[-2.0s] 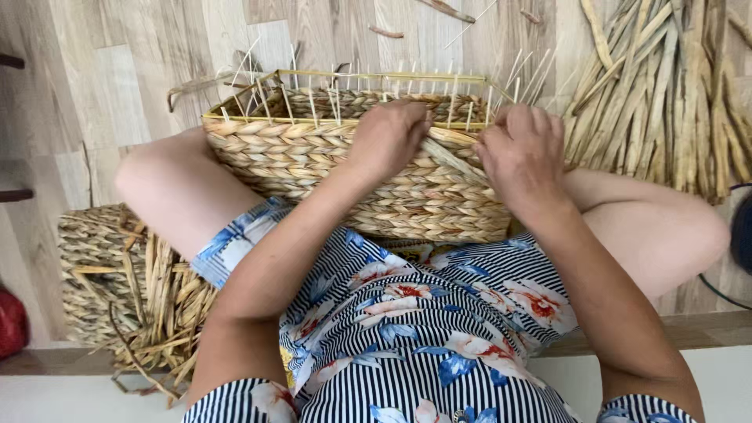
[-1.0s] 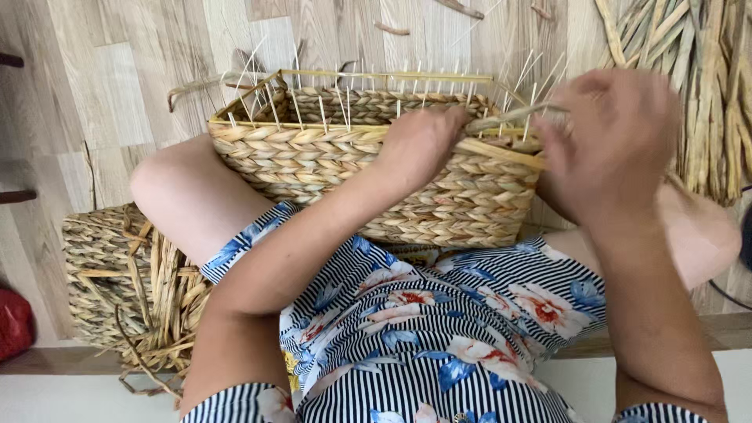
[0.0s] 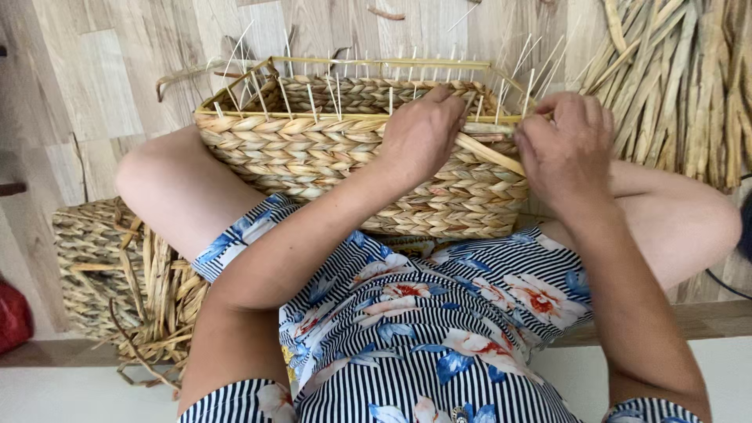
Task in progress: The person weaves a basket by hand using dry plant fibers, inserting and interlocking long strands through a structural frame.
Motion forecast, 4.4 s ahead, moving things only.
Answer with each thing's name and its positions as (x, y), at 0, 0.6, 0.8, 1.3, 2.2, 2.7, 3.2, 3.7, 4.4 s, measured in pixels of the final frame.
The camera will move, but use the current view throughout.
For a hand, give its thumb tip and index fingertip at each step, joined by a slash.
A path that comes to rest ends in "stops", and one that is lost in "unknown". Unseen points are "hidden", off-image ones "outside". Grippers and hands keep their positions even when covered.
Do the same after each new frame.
long greenish-tan fiber strand: (499, 129) (600, 137) (611, 97) (471, 162) (485, 188) (488, 189) (523, 104) (614, 74) (536, 139)
golden-yellow fiber strand: (491, 155) (482, 145) (485, 132) (559, 93) (491, 130) (528, 139) (504, 137) (504, 183) (510, 189)
left hand: (461, 117)/(456, 120) (467, 123)/(463, 119) (473, 145)/(479, 134) (484, 120)/(476, 122) (462, 128)/(469, 123) (476, 127)/(485, 111) (486, 113)/(484, 109) (482, 119)/(481, 113) (479, 111)/(492, 92)
right hand: (520, 131)/(530, 134) (490, 152)/(502, 144) (503, 127)/(510, 134) (476, 173)/(486, 173) (493, 133)/(498, 126) (583, 142)/(598, 133) (543, 108)/(552, 104) (503, 127)/(494, 127) (539, 149)/(550, 151)

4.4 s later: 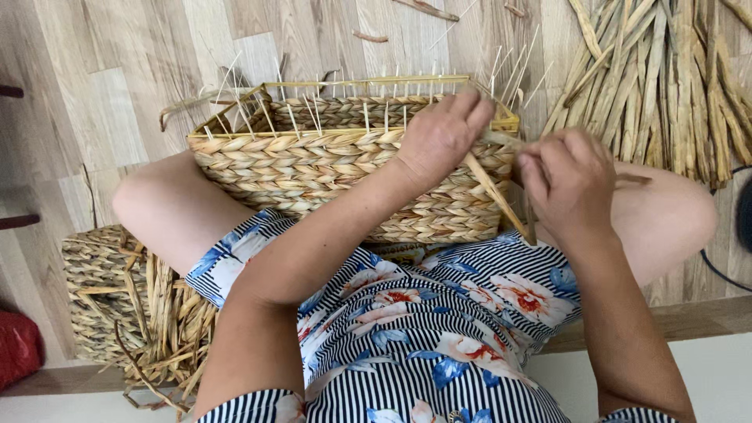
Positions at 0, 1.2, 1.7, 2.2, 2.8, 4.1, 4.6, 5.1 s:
long greenish-tan fiber strand: (517, 145) (510, 157) (517, 186) (515, 187) (572, 97) (513, 157) (494, 160) (486, 156)
golden-yellow fiber strand: (496, 194) (570, 127) (543, 125) (520, 134) (517, 133) (540, 133) stops
left hand: (461, 121)/(472, 102) (483, 131)/(487, 125) (483, 137)/(492, 121) (494, 121)/(491, 112) (500, 131)/(498, 121) (470, 148)/(463, 144) (464, 153)/(470, 149) (480, 149)/(471, 143)
right hand: (520, 154)/(531, 156) (516, 134)/(505, 115) (563, 129)/(565, 113) (530, 145)/(539, 144) (512, 147)/(523, 146) (496, 154)/(500, 147) (487, 159)/(491, 152) (501, 153)/(502, 145)

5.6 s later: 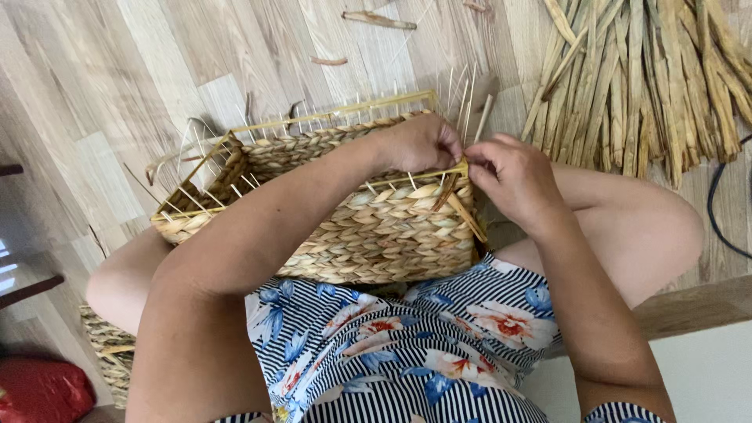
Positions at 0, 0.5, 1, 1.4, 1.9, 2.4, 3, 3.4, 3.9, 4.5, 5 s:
woven rectangular basket with yellow frame: (329, 195) (327, 193) (334, 196) (326, 196) (336, 193) (432, 164) (395, 174) (406, 193) (343, 230) (356, 229) (348, 246)
long greenish-tan fiber strand: (468, 162) (510, 145) (551, 158) (498, 174) (540, 147) (508, 261) (380, 174) (359, 213) (345, 194) (318, 252) (337, 258)
golden-yellow fiber strand: (466, 216) (466, 216) (466, 216) (469, 210) (517, 179) outside outside outside outside outside outside
left hand: (453, 165)/(455, 163) (440, 151)/(447, 151) (484, 164)/(492, 157) (487, 170)/(488, 144) (493, 165)/(493, 151) (356, 276)/(348, 262) (276, 257)/(264, 247) (273, 250)/(263, 246) (263, 244)/(252, 242) (287, 254)/(280, 254) (264, 258)/(255, 254)
right hand: (472, 168)/(470, 157) (539, 146)/(539, 147) (593, 134)/(586, 159) (555, 164)/(533, 161) (630, 117)/(599, 95) outside outside (545, 10)/(541, 8) (429, 144)/(434, 145) (340, 277)/(324, 262) (366, 257)/(359, 240)

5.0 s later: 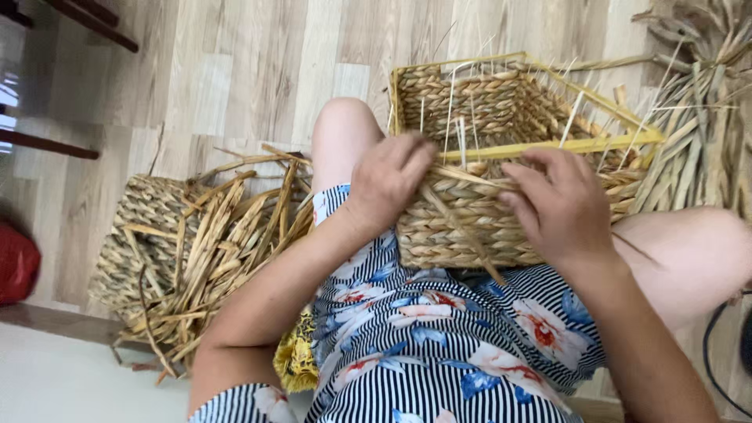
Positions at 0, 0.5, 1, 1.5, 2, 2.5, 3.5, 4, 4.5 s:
long greenish-tan fiber strand: (482, 180) (474, 175) (448, 179) (468, 191) (480, 158) (568, 147) (483, 187) (476, 192) (614, 224)
golden-yellow fiber strand: (462, 233) (480, 153) (464, 191) (469, 176) (476, 174) (458, 182) (538, 173) (525, 146) (489, 167)
left hand: (418, 156)/(423, 145) (438, 164)/(435, 160) (436, 167)/(440, 157) (448, 164)/(439, 164) (454, 178)/(453, 167) (447, 166)/(445, 158) (465, 170)/(466, 161) (471, 167)/(463, 163) (472, 181)/(469, 173)
right hand: (499, 193)/(499, 178) (503, 154)/(508, 162) (455, 196)/(458, 197) (487, 174)/(501, 177) (503, 174)/(509, 170) (459, 192)/(459, 186) (486, 200)/(495, 192) (484, 193)/(496, 196) (479, 154)/(493, 162)

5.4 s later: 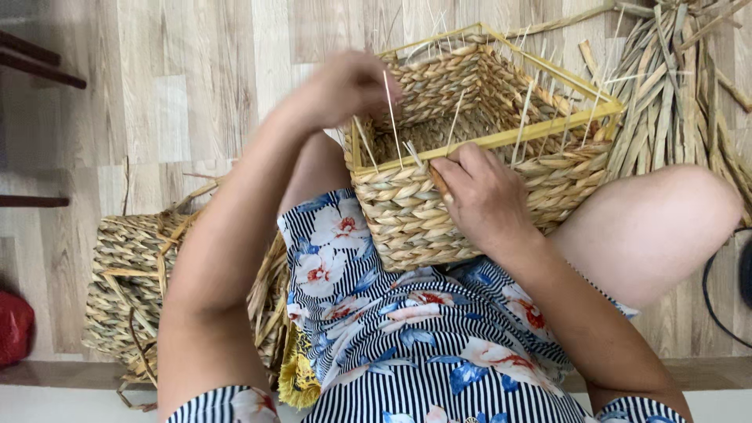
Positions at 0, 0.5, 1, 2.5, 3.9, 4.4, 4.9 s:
long greenish-tan fiber strand: hidden hidden (446, 210) (507, 255) hidden hidden hidden
golden-yellow fiber strand: (439, 182) (433, 195) (432, 185) (456, 194) hidden hidden hidden
left hand: (390, 96)/(398, 94) (422, 166)/(417, 170) (438, 162)/(431, 165) (449, 159)/(450, 164) (439, 148)/(439, 152) (447, 148)/(446, 152) (431, 173)/(443, 166)
right hand: (436, 185)/(435, 163) (430, 191)/(442, 184) (465, 189)/(474, 186) (461, 197)/(455, 188) (452, 169)/(462, 173) (441, 168)/(451, 169) (448, 183)/(452, 173)

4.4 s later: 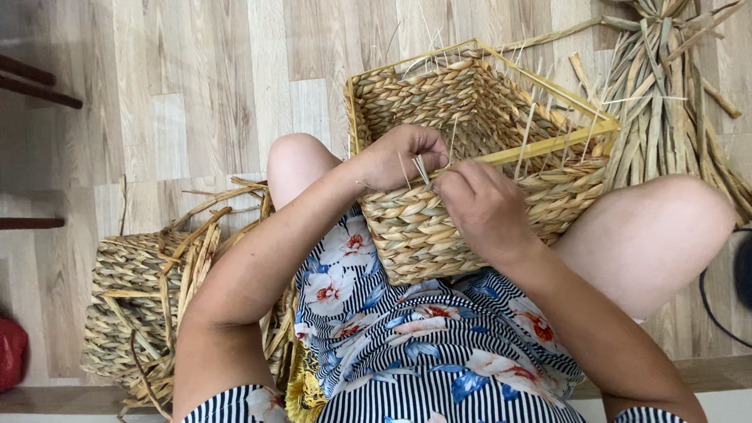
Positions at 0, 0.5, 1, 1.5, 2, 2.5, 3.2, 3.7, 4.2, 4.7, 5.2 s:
woven rectangular basket with yellow frame: (472, 161) (473, 163) (473, 162) (473, 164) (476, 163) (472, 163) (470, 160) (482, 155) (476, 143) (486, 147) (488, 146)
long greenish-tan fiber strand: hidden hidden hidden hidden hidden hidden hidden (596, 203) (576, 182) (561, 164) hidden
left hand: (442, 161)/(442, 164) (427, 186)/(439, 179) (420, 181)/(433, 174) (426, 189)/(439, 174) (429, 189)/(450, 182) (427, 191)/(443, 184) (404, 171)/(405, 168) (410, 142)/(420, 142) (467, 221)/(474, 221) (463, 188)/(498, 168) (436, 198)/(438, 183)
right hand: (437, 181)/(447, 183) (444, 196)/(448, 187) (445, 189)/(449, 184) (453, 194)/(454, 189) (463, 181)/(463, 184) (461, 190)/(465, 179) (448, 198)/(458, 194) (471, 166)/(487, 166) (506, 189)/(541, 175) (507, 190)/(516, 177) (512, 196)/(520, 180)

